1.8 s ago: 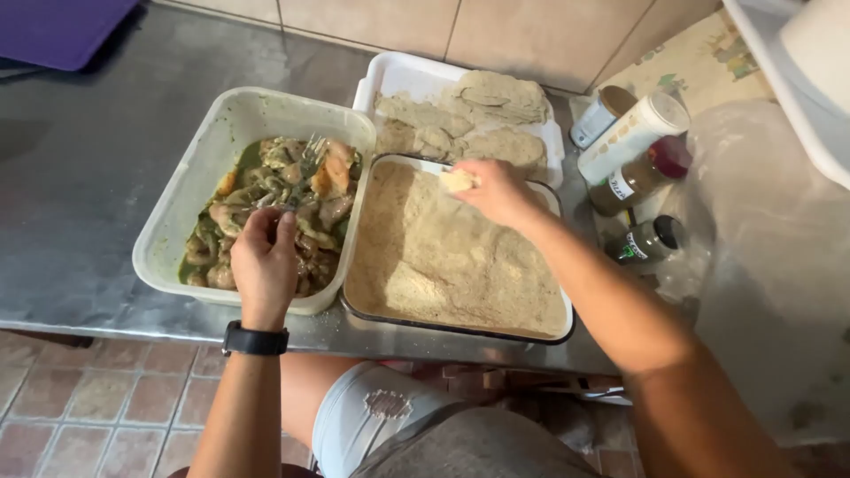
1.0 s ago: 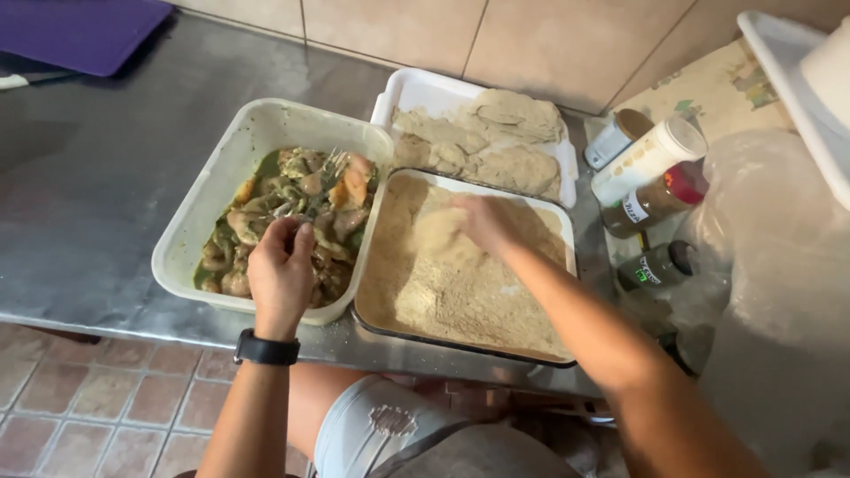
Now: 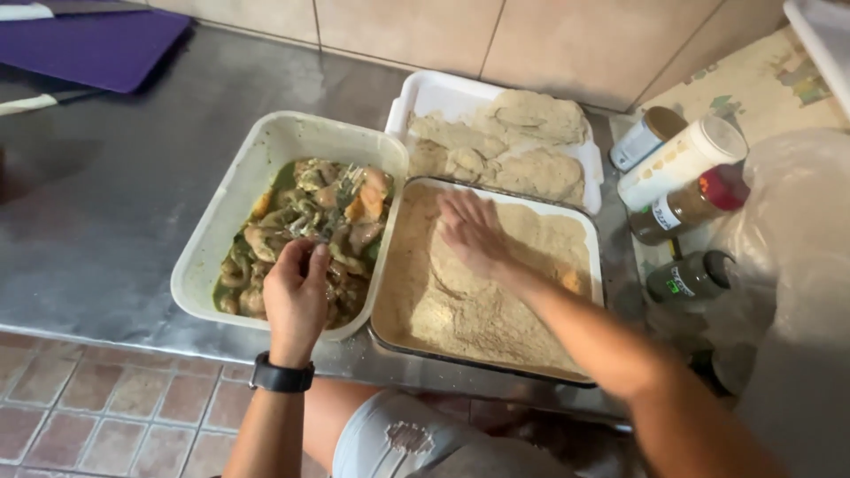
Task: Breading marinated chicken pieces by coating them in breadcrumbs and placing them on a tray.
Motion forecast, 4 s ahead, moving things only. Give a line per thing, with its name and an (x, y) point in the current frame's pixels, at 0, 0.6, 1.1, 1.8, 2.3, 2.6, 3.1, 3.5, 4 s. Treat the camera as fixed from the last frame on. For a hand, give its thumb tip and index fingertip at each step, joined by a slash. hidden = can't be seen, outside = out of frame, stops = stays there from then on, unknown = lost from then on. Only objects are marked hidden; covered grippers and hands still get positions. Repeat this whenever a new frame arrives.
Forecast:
breaded chicken fillet: (460, 255) (470, 258) (501, 259) (514, 262) (505, 259) (512, 269) (466, 260) (466, 260) (459, 267)
right hand: (440, 233)/(440, 202) (462, 253)/(470, 230) (428, 341)/(406, 305) (476, 254)/(498, 224) (475, 235)/(487, 214) (494, 270)/(500, 240) (471, 344)/(481, 272) (517, 245)/(526, 220) (413, 247)/(436, 202)

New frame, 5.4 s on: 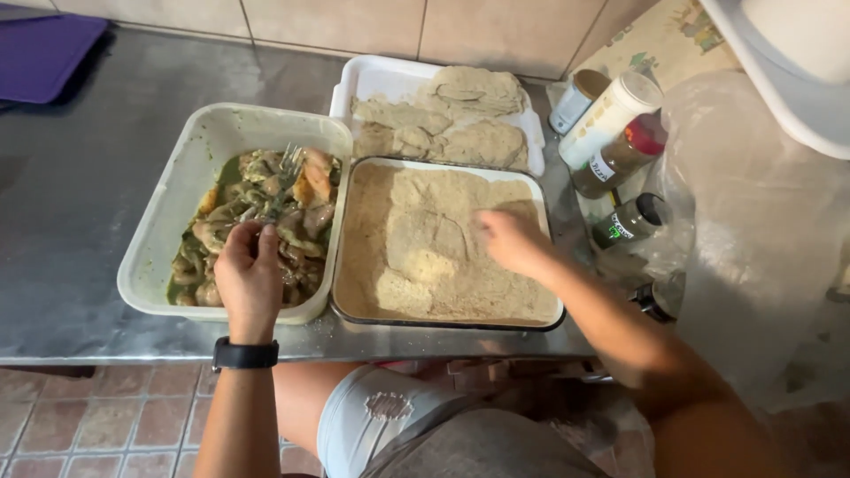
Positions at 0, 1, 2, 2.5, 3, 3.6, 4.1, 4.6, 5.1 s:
breaded chicken fillet: (432, 236) (432, 236) (405, 241) (419, 246) (432, 233) (429, 253) (448, 164) (399, 76) (391, 89)
left hand: (265, 229)/(266, 227) (264, 232)/(263, 230) (267, 233)/(266, 231) (266, 230)/(266, 228) (269, 231)/(268, 229) (264, 229)/(266, 228) (263, 231)/(261, 228) (267, 244)/(264, 245) (268, 242)/(259, 237)
right hand: (484, 240)/(478, 234) (374, 181)/(387, 205) (362, 255)/(375, 221) (387, 260)/(378, 219) (431, 217)/(442, 208) (435, 232)/(429, 214) (450, 141)/(449, 127) (396, 54)/(397, 50) (400, 71)/(401, 66)

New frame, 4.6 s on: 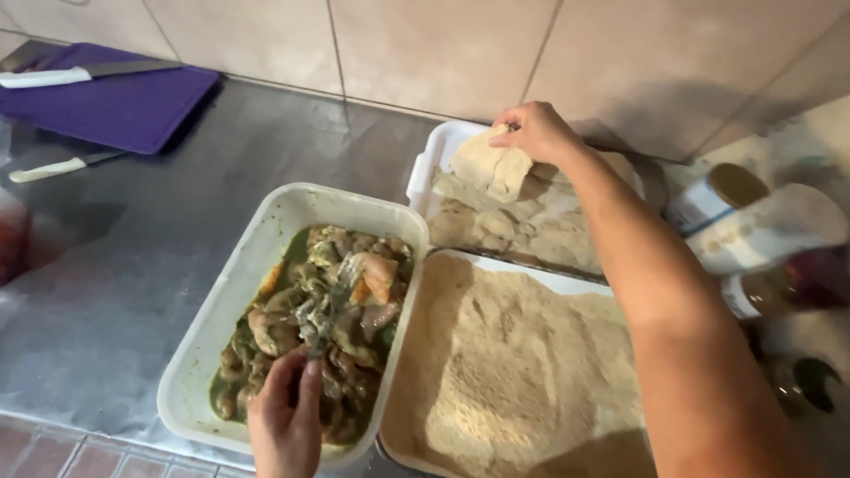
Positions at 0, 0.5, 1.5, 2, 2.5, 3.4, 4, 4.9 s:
metal fork: (335, 304) (335, 305) (327, 309) (468, 364) (498, 379) (328, 368) (313, 336) hidden
pink-orange chicken piece: (373, 278) (373, 278) (374, 270) (513, 314) (516, 353) (501, 385) (491, 349) (491, 375)
left hand: (316, 367)/(313, 362) (317, 368)/(309, 354) (305, 368)/(307, 353) (436, 405)/(431, 389) (456, 412)/(474, 399) (319, 415)/(329, 381) (318, 377)/(316, 349) (316, 326)/(319, 326)
right hand: (492, 143)/(494, 137) (491, 140)/(494, 135) (435, 432)/(438, 359) (545, 336)/(554, 329) (583, 336)/(589, 351) (505, 454)/(542, 392) (473, 366)/(488, 316) (435, 394)/(457, 335)

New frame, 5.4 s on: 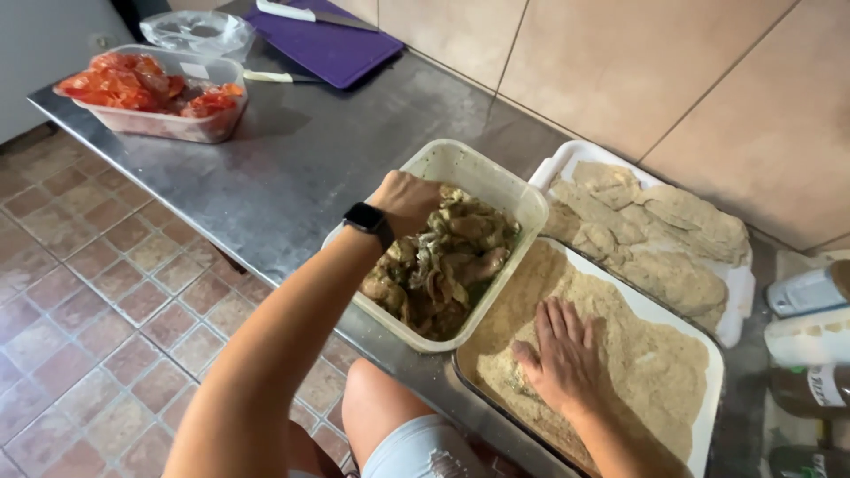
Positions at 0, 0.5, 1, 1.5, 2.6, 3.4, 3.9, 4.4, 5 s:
pink-orange chicken piece: (547, 358) (546, 355) (544, 356) (541, 356) (550, 368) (539, 363) (555, 358) (581, 351) (549, 342)
green marinated chicken piece: hidden hidden hidden hidden (460, 262) (506, 235) (492, 244) stops
left hand: (417, 199)/(417, 212) (375, 205)/(376, 209) (405, 215)/(395, 230) (401, 204)/(405, 214) (363, 266)/(367, 269) (438, 259)/(437, 253) (432, 270)/(432, 264) stops
right hand: (515, 343)/(541, 303) (513, 342)/(539, 303) (514, 343)/(540, 305) (511, 342)/(538, 302) (514, 349)/(538, 312) (505, 341)/(523, 310) (552, 367)/(582, 342) (570, 369)/(575, 344) (585, 303)/(586, 276)

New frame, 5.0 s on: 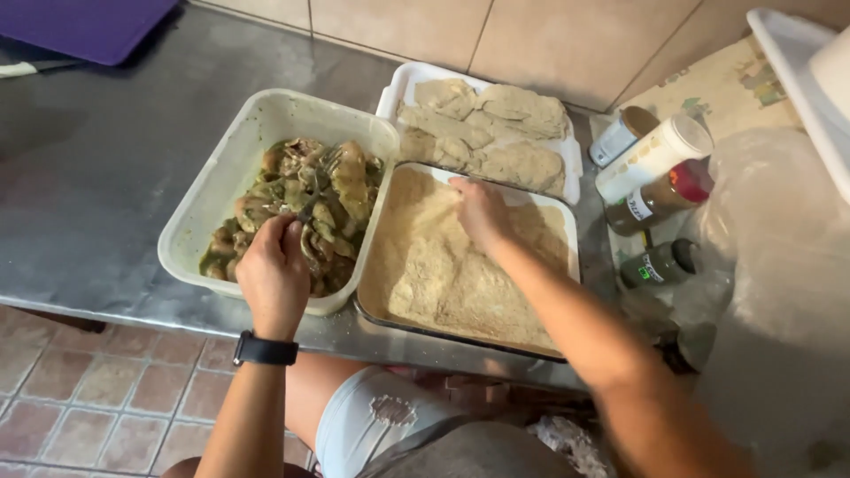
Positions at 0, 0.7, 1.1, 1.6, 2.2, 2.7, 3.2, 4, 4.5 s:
pink-orange chicken piece: (441, 252) (452, 244) (451, 241) (480, 228) (478, 228) (484, 235) (490, 242) (479, 220) (456, 243)
right hand: (458, 206)/(451, 181) (413, 233)/(440, 202) (441, 223)/(457, 214) (508, 268)/(500, 260) (432, 289)/(417, 271) (445, 239)/(459, 206) (465, 232)/(471, 210) (485, 247)/(485, 213) (519, 254)/(522, 237)

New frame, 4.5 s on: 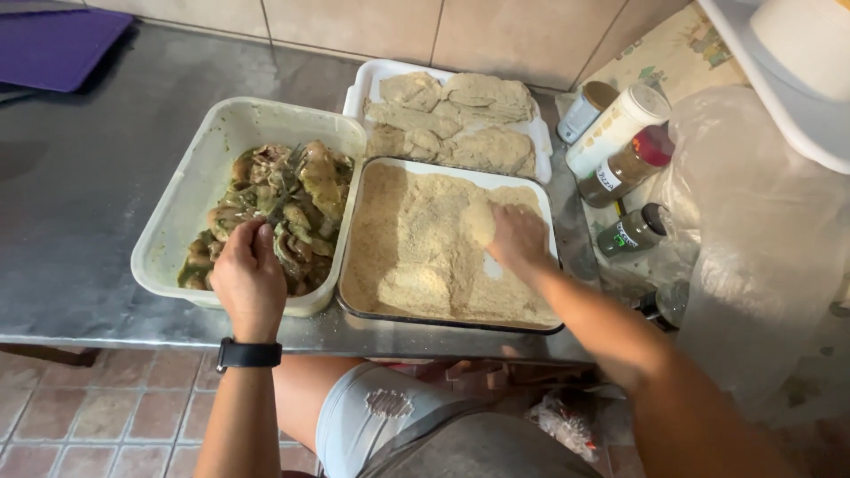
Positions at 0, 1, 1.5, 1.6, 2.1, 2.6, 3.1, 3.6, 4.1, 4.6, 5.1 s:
pink-orange chicken piece: (432, 232) (422, 231) (426, 231) (431, 228) (437, 186) (422, 224) (426, 222) (426, 225) (429, 226) (469, 231) (465, 218)
right hand: (493, 236)/(495, 219) (381, 254)/(385, 209) (436, 200)/(442, 204) (437, 203)/(461, 199) (445, 164)/(451, 143) (473, 246)/(476, 212) (399, 215)/(402, 189) (396, 224)/(404, 191) (415, 210)/(427, 192) (481, 280)/(470, 274) (411, 278)/(402, 259)

